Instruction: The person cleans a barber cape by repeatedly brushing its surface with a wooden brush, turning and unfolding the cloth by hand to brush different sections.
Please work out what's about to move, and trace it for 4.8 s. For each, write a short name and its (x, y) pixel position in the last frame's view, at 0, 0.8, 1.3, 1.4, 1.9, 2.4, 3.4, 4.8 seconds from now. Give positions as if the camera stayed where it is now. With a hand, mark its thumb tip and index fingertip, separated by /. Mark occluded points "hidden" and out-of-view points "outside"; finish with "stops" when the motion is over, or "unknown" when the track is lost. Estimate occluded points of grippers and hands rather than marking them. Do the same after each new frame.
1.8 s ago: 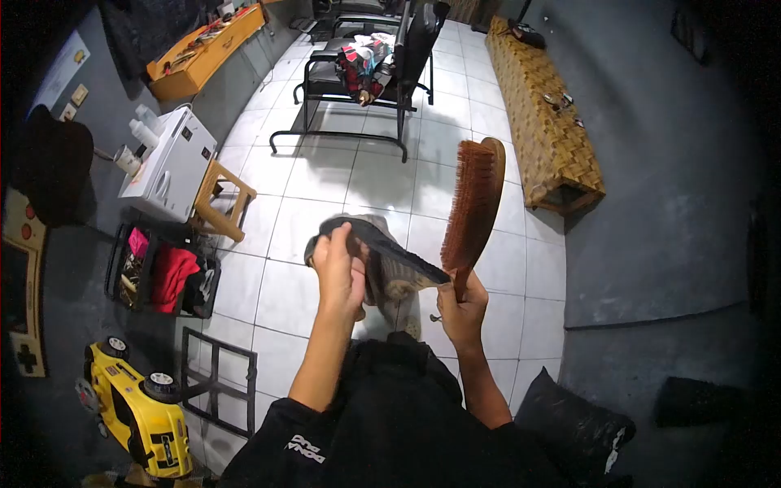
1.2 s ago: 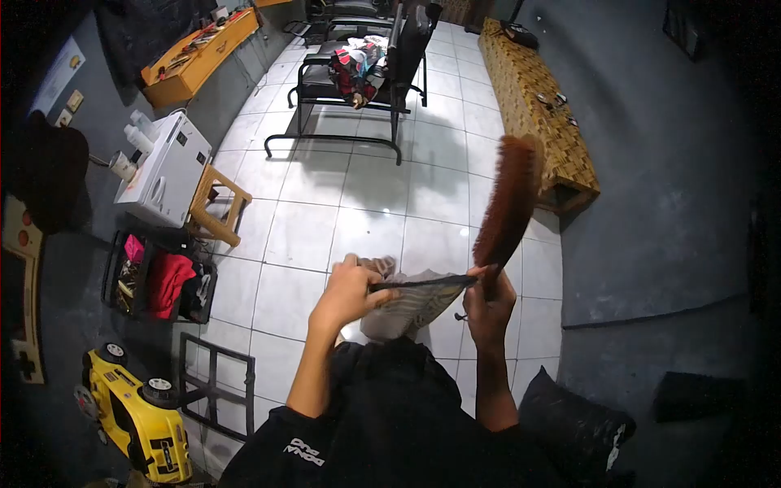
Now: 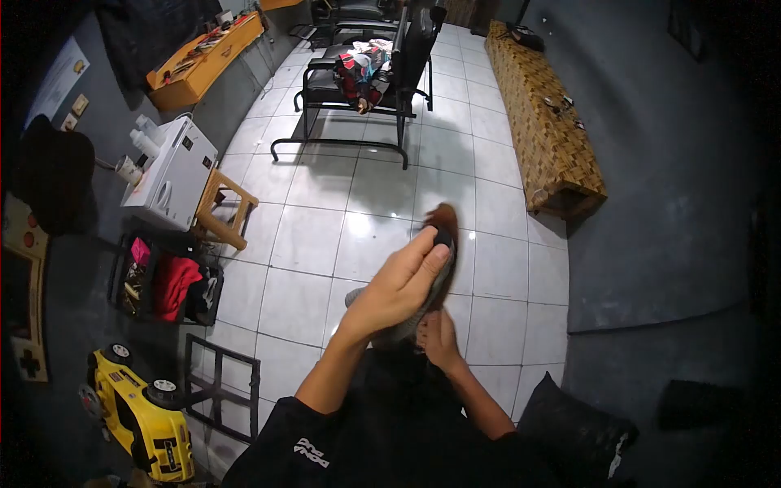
grey barber cape with black collar: (427, 295) (400, 282) (374, 294) (388, 295) (355, 291) (394, 257) (353, 275) (368, 270)
wooden hand brush: (444, 250) (415, 269) (419, 281) (435, 256) (418, 320) (416, 323) (411, 329) (392, 316)
left hand: (444, 251)/(445, 257) (399, 250)/(405, 256) (356, 252)/(366, 238) (379, 262)/(387, 252) (334, 246)/(341, 224) (385, 241)/(391, 229) (332, 246)/(322, 204) (338, 240)/(337, 220)
right hand: (435, 311)/(428, 316) (421, 316)/(403, 319) (440, 311)/(437, 321) (451, 301)/(433, 314) (428, 332)/(436, 335) (406, 319)/(401, 336) (422, 334)/(427, 341) (405, 329)/(409, 329)

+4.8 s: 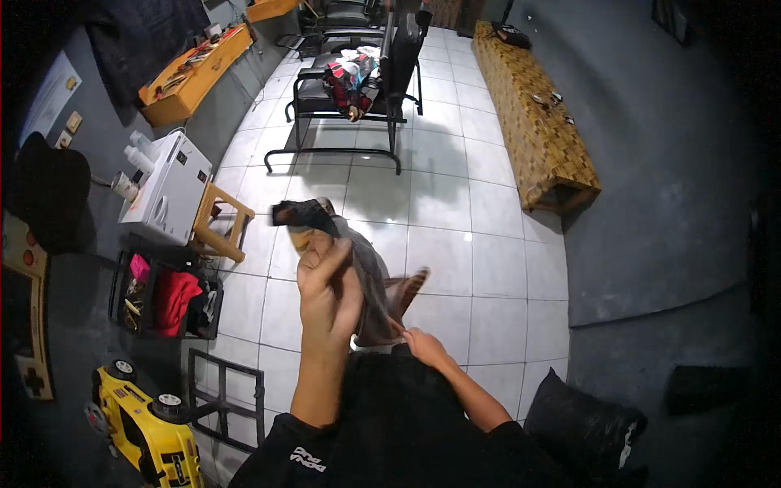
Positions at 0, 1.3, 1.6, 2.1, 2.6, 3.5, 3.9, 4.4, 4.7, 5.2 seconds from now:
grey barber cape with black collar: (366, 274) (335, 245) (337, 270) (332, 241) (356, 275) (396, 285) (399, 288) (419, 275) (389, 280) (414, 285)
wooden hand brush: (393, 320) (404, 247) (377, 299) (384, 259) (422, 298) (438, 264) (448, 254) (463, 239) (390, 316) (440, 258)
left hand: (335, 246)/(334, 227) (371, 257)/(359, 234) (323, 252)/(294, 226) (362, 257)/(326, 214) (317, 264)/(315, 210) (375, 253)/(390, 239) (391, 255)/(414, 247) (413, 260)/(419, 250) (381, 242)/(395, 237) (432, 299)/(425, 247)
right hand: (406, 333)/(410, 332) (415, 305)/(404, 307) (411, 334)/(414, 338) (419, 310)/(402, 319) (437, 320)/(438, 330) (453, 299)/(441, 314) (411, 328)/(412, 328) (453, 296)/(436, 305) (415, 339)/(418, 341) (462, 305)/(447, 322)

